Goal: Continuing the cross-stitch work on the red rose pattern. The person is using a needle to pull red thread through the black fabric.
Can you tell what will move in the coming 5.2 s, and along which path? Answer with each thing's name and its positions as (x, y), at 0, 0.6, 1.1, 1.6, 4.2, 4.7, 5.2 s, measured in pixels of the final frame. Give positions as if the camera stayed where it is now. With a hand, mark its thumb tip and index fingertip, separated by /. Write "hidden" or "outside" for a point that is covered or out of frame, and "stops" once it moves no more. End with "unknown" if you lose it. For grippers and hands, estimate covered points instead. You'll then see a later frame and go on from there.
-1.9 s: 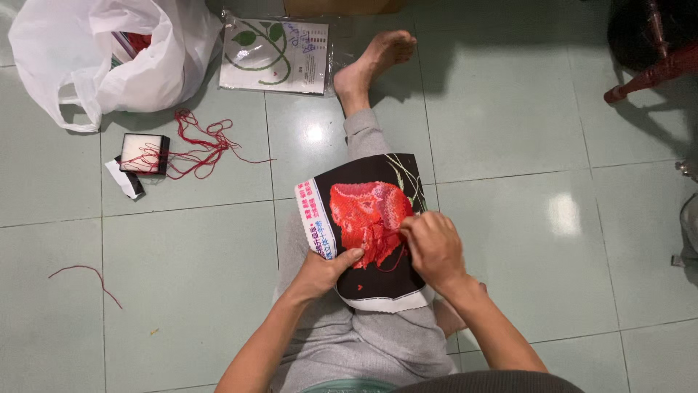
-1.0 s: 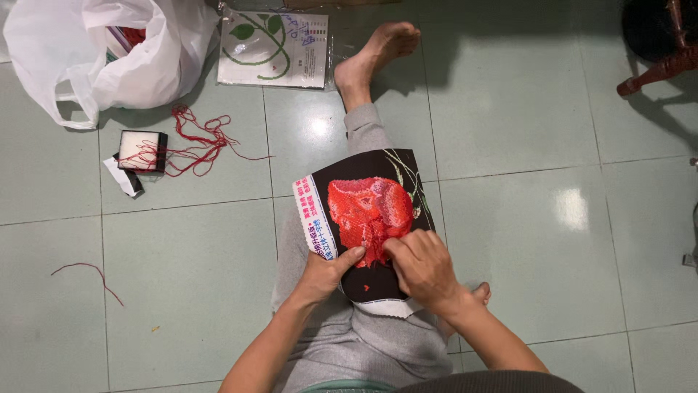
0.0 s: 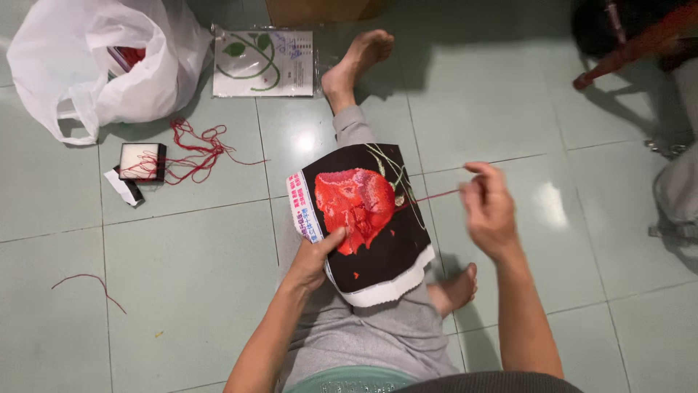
black cross-stitch fabric with red rose pattern: (371, 215) (376, 201) (393, 234) (357, 257) (371, 211) (386, 214) (364, 223)
needle with red thread: (445, 194) (403, 170) (286, 103) (318, 240) hidden hidden (534, 168)
left hand: (348, 229)/(346, 213) (351, 229)/(349, 213) (337, 233)/(344, 222) (304, 255)/(306, 242) (315, 217)/(311, 213) (318, 231)/(289, 210) (294, 260)/(293, 245)
right hand: (470, 187)/(467, 169) outside (324, 197)/(304, 191) (325, 249)/(319, 235) unknown

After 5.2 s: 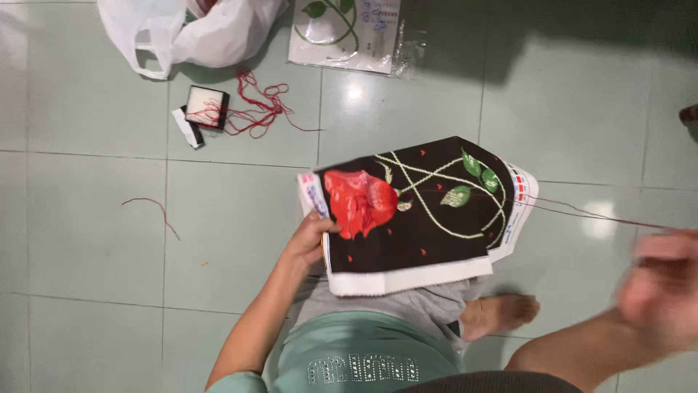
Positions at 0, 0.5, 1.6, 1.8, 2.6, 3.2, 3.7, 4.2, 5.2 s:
needle with red thread: (611, 218) (368, 215) (383, 239) (383, 245) (371, 242) stops
left hand: (339, 232)/(341, 218) (354, 220)/(353, 208) (362, 238)/(356, 222) (364, 242)/(358, 228) (363, 245)/(355, 225) (369, 246)/(358, 222) (368, 252)/(355, 225) (368, 248)/(354, 221) (369, 251)/(361, 226)
right hand: (626, 302)/(665, 249) (366, 226)/(362, 207) (395, 252)/(388, 237) (394, 250)/(388, 246) (386, 251)/(375, 241) (385, 248)/(370, 243) (384, 248)/(371, 243) (382, 248)/(369, 246) (384, 248)/(375, 248)

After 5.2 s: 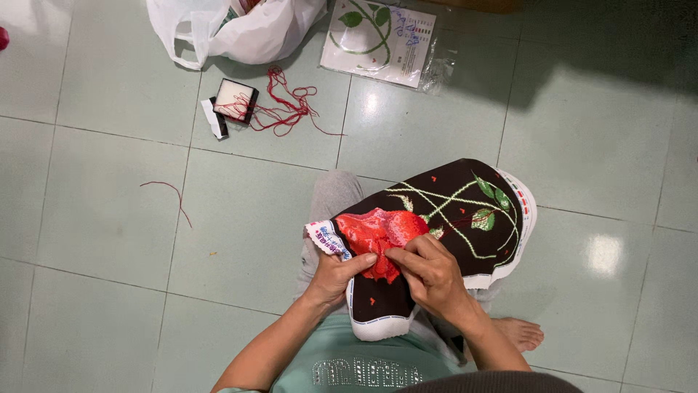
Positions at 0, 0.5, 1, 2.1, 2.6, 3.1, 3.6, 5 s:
needle with red thread: (383, 253) (383, 253) (384, 256) (396, 255) (394, 241) (393, 238) (377, 273) (386, 258)
right hand: (397, 258)/(388, 257) (397, 260)/(387, 257) (397, 260)/(387, 258) (402, 255)/(400, 251) (400, 241)/(399, 239) (398, 238)/(397, 239) (381, 278)/(378, 273) (395, 263)/(387, 260)

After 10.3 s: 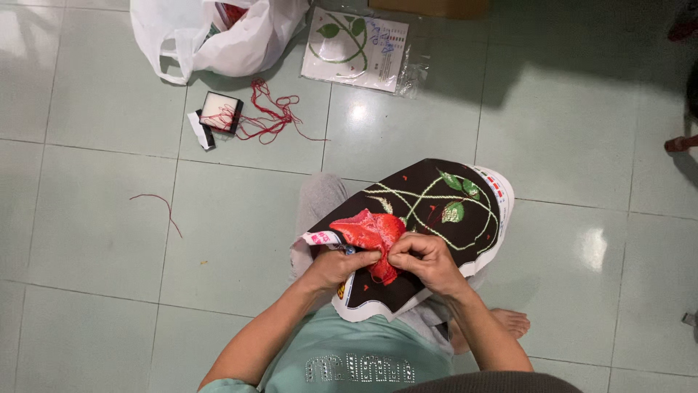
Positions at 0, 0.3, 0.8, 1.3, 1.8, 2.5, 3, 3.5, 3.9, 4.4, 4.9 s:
needle with red thread: (387, 258) (389, 254) (385, 253) (383, 252) (380, 240) (379, 242) (382, 245) (378, 246) (382, 245) (369, 234) (354, 220)
left hand: (378, 258)/(384, 246) (382, 253)/(381, 239) (378, 261)/(379, 248) (382, 257)/(378, 236) (372, 255)/(373, 234) (375, 253)/(373, 230) (375, 253)/(374, 229) (373, 257)/(375, 233) (373, 252)/(372, 230) (374, 241)/(365, 222) (365, 224)/(361, 216)
right hand: (388, 258)/(388, 260) (390, 253)/(390, 253) (388, 255)/(386, 253) (384, 250)/(390, 245) (395, 247)/(384, 241) (388, 246)/(379, 243) (391, 251)/(383, 247) (385, 251)/(377, 249) (386, 243)/(384, 247) (373, 235)/(371, 234) (356, 220)/(356, 217)

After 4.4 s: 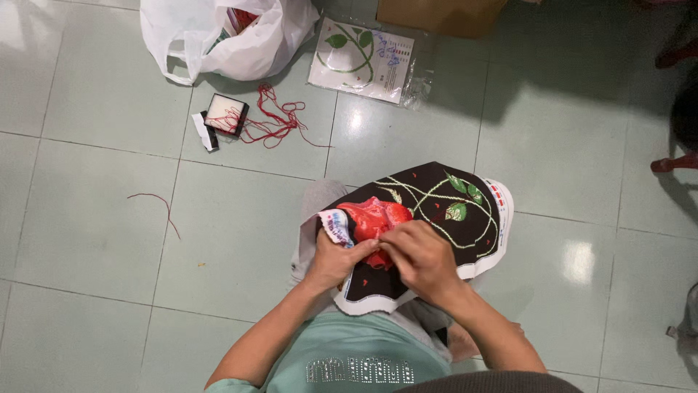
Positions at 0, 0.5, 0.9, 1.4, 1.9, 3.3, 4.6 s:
black cross-stitch fabric with red rose pattern: (414, 229) (413, 226) (415, 227) (419, 227) (418, 223) (408, 227) (401, 222)
needle with red thread: (378, 240) (363, 227) (368, 229) (358, 229) (368, 225) (300, 288) (302, 290)
left hand: (381, 248)/(372, 229) (371, 231)/(367, 223) (374, 234)/(365, 221) (373, 236)/(370, 222) (376, 232)/(365, 214) (313, 244)/(307, 222) (300, 246)/(279, 229)
right hand: (382, 242)/(380, 240) (366, 226)/(366, 223) (371, 233)/(373, 231) (363, 230)/(362, 226) (373, 227)/(379, 230) (301, 296)/(304, 298) (310, 296)/(303, 303)

